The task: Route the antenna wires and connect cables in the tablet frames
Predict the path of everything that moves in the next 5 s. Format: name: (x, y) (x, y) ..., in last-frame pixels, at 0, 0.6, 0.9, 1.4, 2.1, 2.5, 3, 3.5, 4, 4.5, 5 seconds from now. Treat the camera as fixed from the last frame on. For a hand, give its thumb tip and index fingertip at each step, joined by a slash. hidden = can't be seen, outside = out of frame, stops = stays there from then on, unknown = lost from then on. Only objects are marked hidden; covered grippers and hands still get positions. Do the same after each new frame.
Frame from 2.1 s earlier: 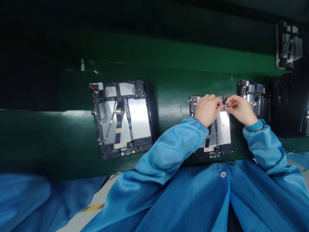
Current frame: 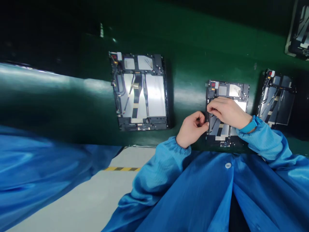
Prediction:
open tablet frame with cables: (227, 115) (226, 114) (226, 115) (225, 115) (227, 115) (226, 115) (175, 106) (134, 90) stops
open tablet frame with cables: (299, 31) (299, 31) (299, 31) (299, 31) (299, 31) (299, 31) (299, 31) (299, 31) outside (230, 115) (228, 120)
left hand: (209, 124)/(201, 124) (208, 117)/(197, 118) (208, 113)/(199, 113) (209, 109)/(200, 106) (213, 96)/(202, 95) (209, 95)/(204, 95) (158, 91)/(152, 77) (246, 41)/(240, 38) (262, 30)/(252, 31) (213, 135)/(206, 129) (209, 93)/(208, 94)
right hand: (211, 109)/(208, 114) (211, 105)/(207, 111) (211, 99)/(206, 103) (212, 96)/(208, 98) (219, 93)/(214, 92) (237, 105)/(243, 89) (217, 117)/(217, 96) (225, 120)/(225, 108) (231, 119)/(231, 110) (251, 121)/(250, 121) (225, 80)/(224, 83)

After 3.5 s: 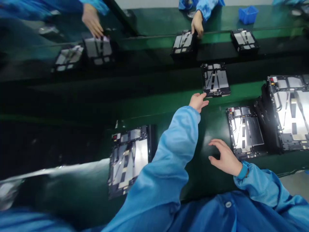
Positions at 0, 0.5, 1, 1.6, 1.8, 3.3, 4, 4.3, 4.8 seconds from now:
open tablet frame with cables: (215, 80) (215, 79) (206, 153) (206, 155) (205, 155) (206, 153) (208, 155) stops
left hand: (207, 94)/(203, 94) (212, 86)/(206, 89) (200, 178)/(196, 174) (191, 139)/(192, 139) (188, 144)/(189, 145) (192, 141)/(193, 144) (197, 143)/(198, 142) (205, 152)/(206, 148) (217, 136)/(220, 136)
right hand: (210, 158)/(207, 146) (217, 155)/(214, 146) (224, 153)/(223, 153) (201, 124)/(202, 125) (206, 130)/(205, 132) (211, 144)/(208, 147) (218, 135)/(214, 134) (221, 140)/(217, 139) (228, 136)/(225, 133)

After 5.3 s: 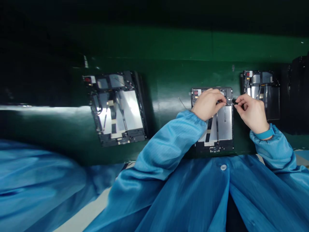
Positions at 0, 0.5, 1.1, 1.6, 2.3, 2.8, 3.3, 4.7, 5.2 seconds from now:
left hand: (224, 103)/(225, 105) (228, 103)/(230, 102) (224, 100)/(224, 101) (223, 100)/(224, 101) (223, 100)/(224, 101) (193, 101)/(197, 92) (189, 130)/(196, 128) (197, 126)/(193, 118) (197, 123)/(192, 118)
right hand: (237, 106)/(235, 103) (235, 103)/(235, 102) (229, 103)/(229, 98) (230, 103)/(230, 98) (229, 103)/(230, 99) (236, 96)/(237, 91) (198, 129)/(195, 132) (200, 115)/(197, 120) (198, 108)/(195, 112)

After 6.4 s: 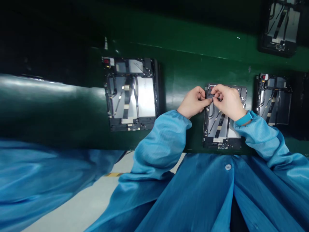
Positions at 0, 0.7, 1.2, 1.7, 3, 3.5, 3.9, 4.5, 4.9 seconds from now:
open tablet frame with cables: (225, 117) (223, 118) (184, 109) (139, 99) stops
open tablet frame with cables: (281, 26) (281, 26) (281, 26) (261, 20) (226, 117) (229, 116) (230, 114) (224, 112) (223, 112)
left hand: (211, 102)/(203, 97) (208, 114)/(206, 101) unknown
right hand: (216, 98)/(210, 95) (230, 120)/(238, 102) (234, 88)/(241, 69) (260, 47)/(267, 47) (221, 82)/(228, 83) (222, 92)/(219, 93) (223, 100)/(219, 101) (224, 103)/(223, 106) (224, 103)/(224, 104)

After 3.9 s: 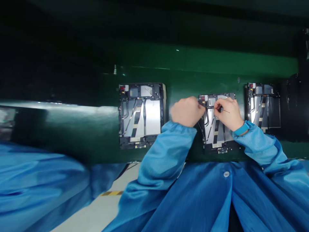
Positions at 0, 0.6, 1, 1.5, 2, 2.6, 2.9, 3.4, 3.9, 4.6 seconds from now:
left hand: (196, 108)/(194, 110) (199, 112)/(199, 109) (202, 114)/(200, 109) (202, 114)/(199, 109) (201, 110)/(201, 110) (201, 106)/(203, 109) (201, 105)/(203, 109) (206, 109)/(208, 109) (208, 110)/(208, 111) (217, 117)/(216, 112)
right hand: (218, 109)/(214, 110) (219, 112)/(218, 114) (219, 111)/(218, 113) (219, 112)/(217, 115) (220, 112)/(220, 115) (222, 114)/(221, 115) (223, 114)/(222, 114) (218, 101)/(215, 103) (226, 104)/(225, 104) (231, 109)/(230, 109)

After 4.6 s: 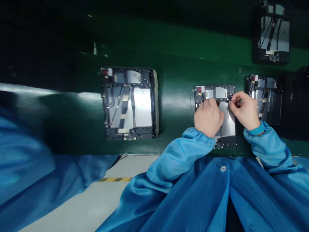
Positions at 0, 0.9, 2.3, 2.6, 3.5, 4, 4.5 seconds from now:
open tablet frame with cables: (215, 117) (208, 122) (209, 123) (210, 123) (211, 122) stops
left hand: (216, 111)/(215, 106) (200, 118)/(202, 114) (219, 104)/(220, 107) (223, 105)/(225, 105) (221, 102)/(221, 105) (221, 102)/(222, 106) (190, 116)/(189, 117)
right hand: (231, 104)/(231, 103) (229, 106)/(229, 105) (232, 106)/(233, 106) (227, 102)/(232, 102) (223, 105)/(230, 101) (224, 105)/(229, 101) (228, 100)/(231, 96)

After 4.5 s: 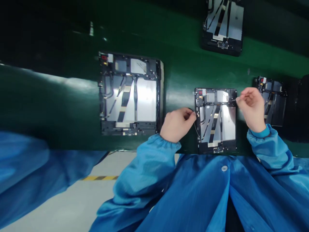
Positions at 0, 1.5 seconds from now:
left hand: (194, 113)/(192, 115) (200, 126)/(193, 124)
right hand: (235, 100)/(238, 96) (204, 113)/(201, 121)

